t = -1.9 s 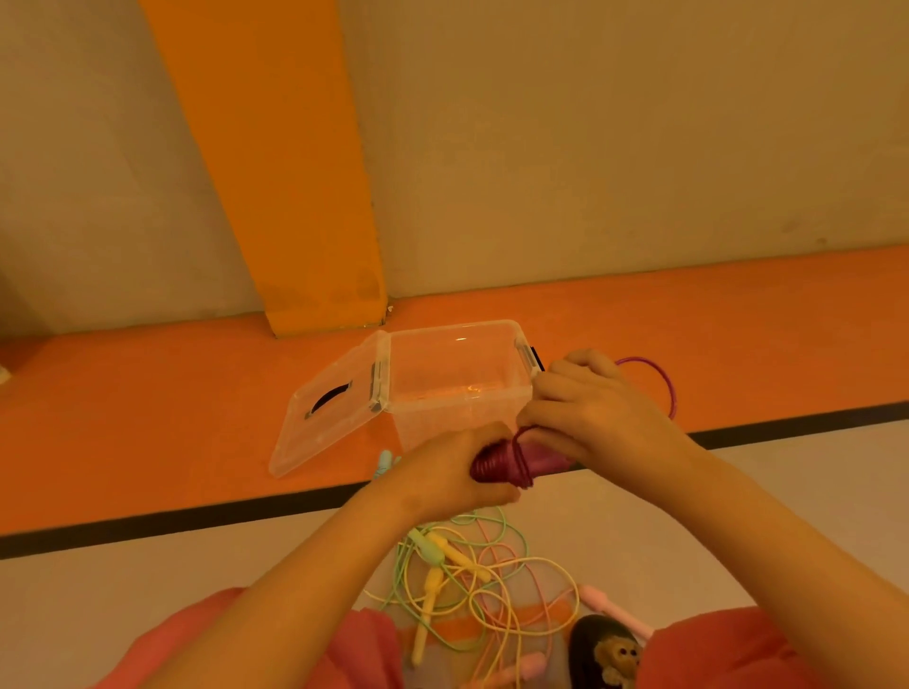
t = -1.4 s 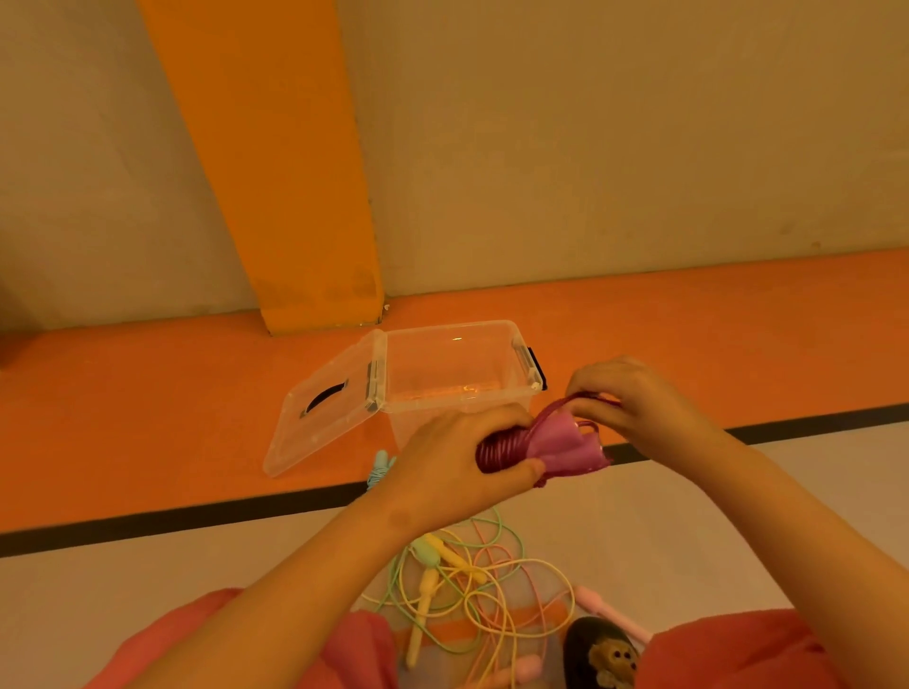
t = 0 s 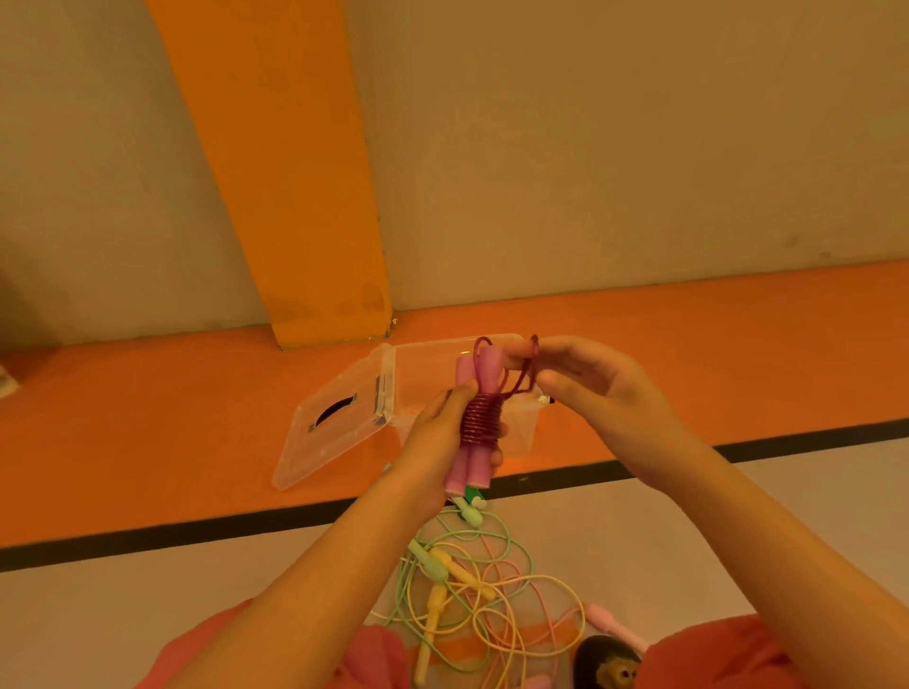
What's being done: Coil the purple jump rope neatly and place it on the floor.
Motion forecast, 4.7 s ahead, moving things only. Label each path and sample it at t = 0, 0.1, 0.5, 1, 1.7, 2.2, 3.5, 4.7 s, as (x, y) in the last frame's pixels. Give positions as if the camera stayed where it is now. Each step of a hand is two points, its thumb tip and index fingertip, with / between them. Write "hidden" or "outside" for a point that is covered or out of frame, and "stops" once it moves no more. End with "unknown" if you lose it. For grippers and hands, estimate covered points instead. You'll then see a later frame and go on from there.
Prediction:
purple jump rope: (480, 418) (477, 412) (494, 404) (487, 404) (458, 393) (456, 398) (474, 415) (464, 409)
left hand: (476, 383)/(492, 397) (469, 376)/(488, 391) (490, 370)/(508, 386) (483, 367)/(509, 387) (453, 349)/(491, 383) (453, 353)/(492, 390) (486, 377)/(492, 396) (487, 413)/(472, 415)
right hand: (534, 380)/(518, 356) (525, 370)/(511, 353) (523, 312)/(511, 290) (518, 324)/(512, 311) (510, 356)/(509, 339) (507, 360)/(509, 349) (498, 384)/(513, 361) (499, 365)/(477, 397)

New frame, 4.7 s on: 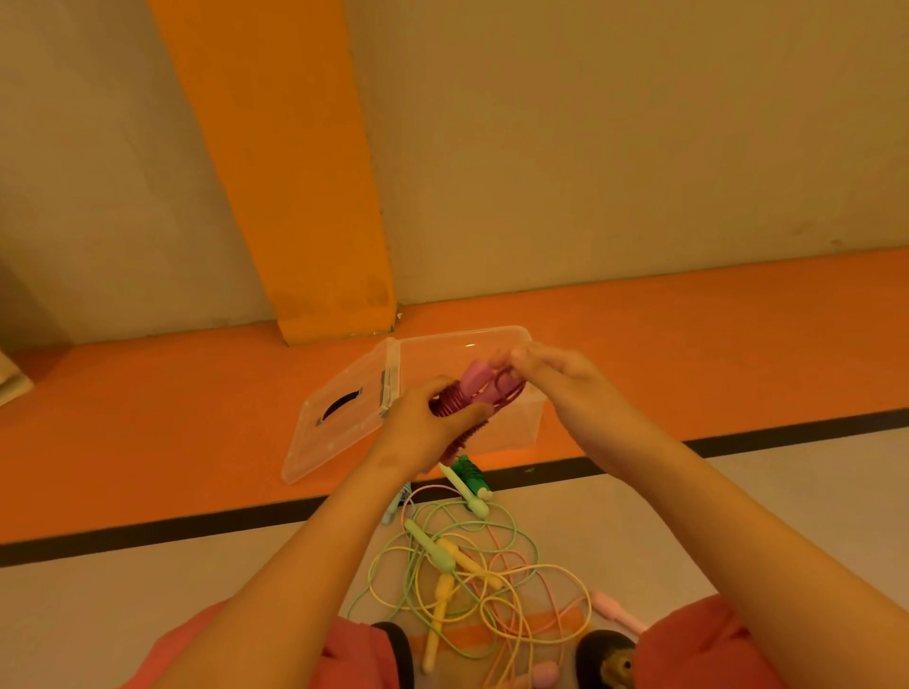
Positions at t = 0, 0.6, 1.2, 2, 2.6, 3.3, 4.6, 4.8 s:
purple jump rope: (466, 398) (467, 410) (484, 390) (493, 385) (492, 395) (504, 406) (484, 417) (483, 420)
left hand: (489, 403)/(475, 405) (478, 381)/(480, 397) (491, 397)/(480, 374) (485, 401)/(484, 360) (471, 394)/(466, 384) (507, 413)/(482, 398) (496, 405)/(479, 395) (496, 401)/(485, 391)
right hand: (500, 354)/(479, 385) (481, 384)/(513, 329) (508, 380)/(506, 359) (520, 391)/(506, 358) (518, 403)/(504, 375) (516, 387)/(507, 358) (503, 422)/(488, 397) (496, 425)/(495, 398)

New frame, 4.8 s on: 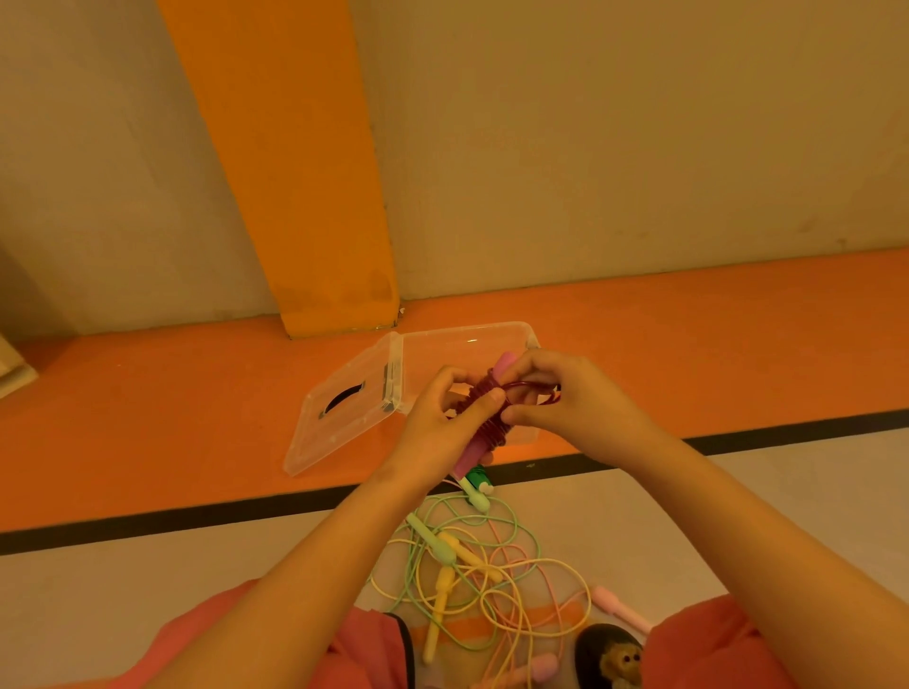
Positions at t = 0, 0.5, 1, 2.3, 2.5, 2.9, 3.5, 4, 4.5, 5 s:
purple jump rope: (487, 412) (489, 405) (497, 398) (498, 392) (498, 389) (498, 383) (497, 358) (504, 359) (507, 383) (501, 387)
left hand: (500, 394)/(489, 384) (491, 390)/(488, 378) (500, 384)/(491, 372) (496, 366)/(492, 367) (499, 364)/(494, 365) (496, 361)/(490, 357) (485, 345)/(491, 332) (495, 355)/(511, 354) (525, 413)/(517, 313) (530, 423)/(514, 347)
right hand: (500, 418)/(499, 391) (503, 403)/(516, 379) (514, 384)/(534, 366) (507, 382)/(517, 366) (513, 378)/(531, 363) (507, 377)/(532, 361) (503, 357)/(523, 342) (503, 367)/(514, 340) (520, 384)/(521, 345) (522, 386)/(516, 347)

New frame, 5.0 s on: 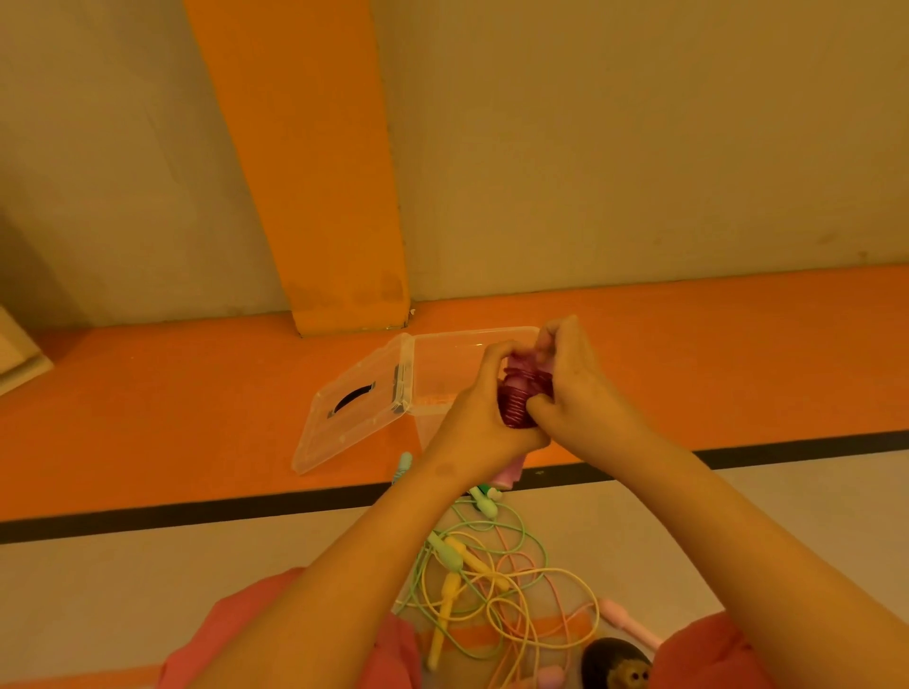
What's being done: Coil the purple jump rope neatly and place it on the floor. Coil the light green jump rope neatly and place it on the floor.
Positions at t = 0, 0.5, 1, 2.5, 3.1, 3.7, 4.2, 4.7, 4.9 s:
purple jump rope: (521, 395) (505, 386) (484, 365) (512, 326) (521, 435) (517, 471) stops
left hand: (549, 433)/(535, 355) (534, 406)/(503, 350) (502, 366)/(465, 344) (493, 320)/(490, 308) (500, 432)/(503, 425) (505, 476)/(505, 460) (444, 501)/(456, 494) (441, 539)/(440, 528) (446, 531)/(441, 528)
right hand: (542, 395)/(538, 355) (530, 391)/(528, 385) (494, 393)/(523, 394) (507, 330)/(521, 317) (523, 440)/(528, 430) (524, 476)/(525, 468) (490, 498)/(485, 495) (473, 519)/(471, 489) (469, 505)/(460, 493)

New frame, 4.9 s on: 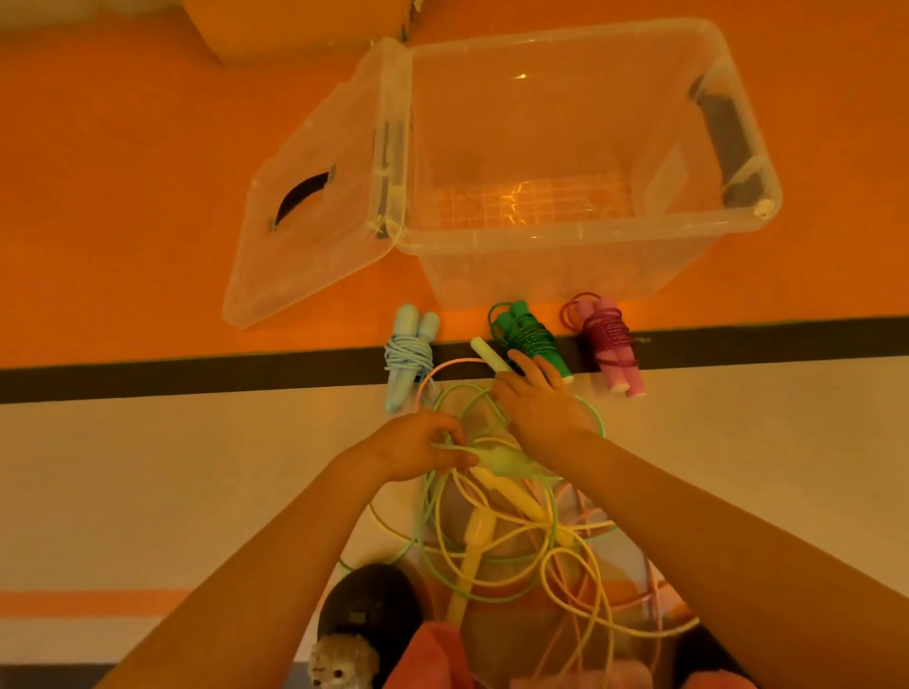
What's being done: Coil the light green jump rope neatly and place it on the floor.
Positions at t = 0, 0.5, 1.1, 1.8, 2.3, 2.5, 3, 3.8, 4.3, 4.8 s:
light green jump rope: (497, 457) (499, 444) (506, 439) (626, 532) hidden hidden hidden hidden hidden hidden
left hand: (476, 462)/(467, 452) (475, 452)/(468, 429) (492, 439)/(478, 408) (555, 536)/(549, 486) unknown
right hand: (516, 405)/(500, 379) (533, 411)/(501, 381) (491, 419)/(483, 377) (618, 561)/(638, 345) unknown

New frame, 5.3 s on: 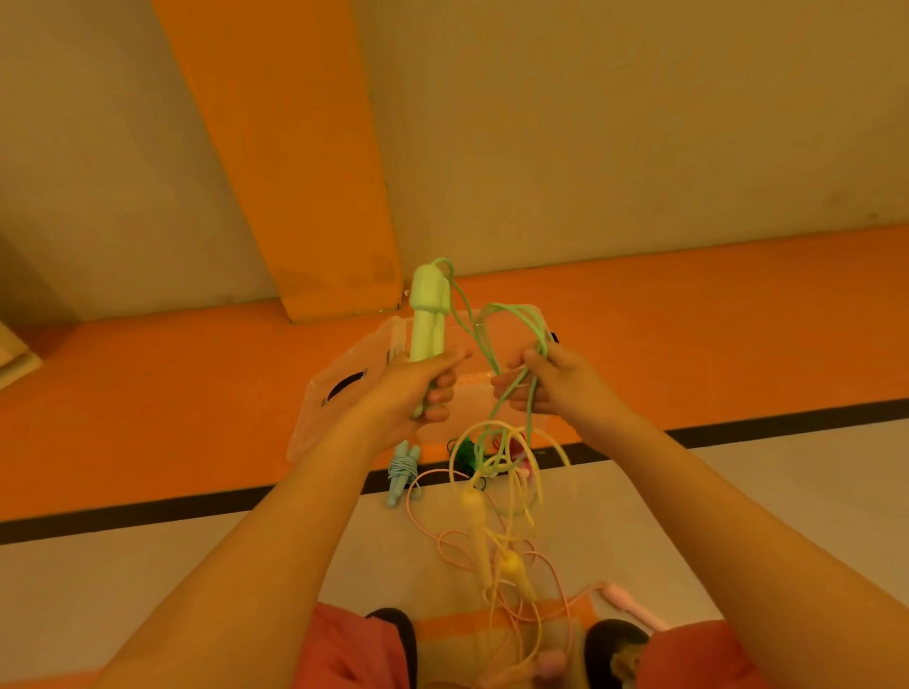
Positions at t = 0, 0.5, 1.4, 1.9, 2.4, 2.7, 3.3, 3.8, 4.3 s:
light green jump rope: (432, 321) (483, 359) (451, 353) (540, 375) (452, 318) (369, 310) (423, 337) (454, 358) (528, 345)
yellow jump rope: (497, 528) (497, 528) (497, 528) (547, 487) (504, 481) (500, 497) (486, 523) stops
left hand: (464, 353)/(468, 357) (511, 425)/(475, 407) (472, 399)/(447, 400) (561, 446)/(535, 424) (493, 349)/(478, 348) (419, 328)/(406, 332) (453, 382)/(434, 377) (468, 398)/(456, 398) (579, 392)/(551, 386)
right hand: (524, 351)/(510, 369) (573, 300)/(555, 313) (595, 301)/(564, 319) (621, 255)/(579, 263) (619, 291)/(588, 312) (625, 312)/(598, 327) (635, 267)/(599, 273) (641, 256)/(601, 254) (622, 250)/(577, 260)

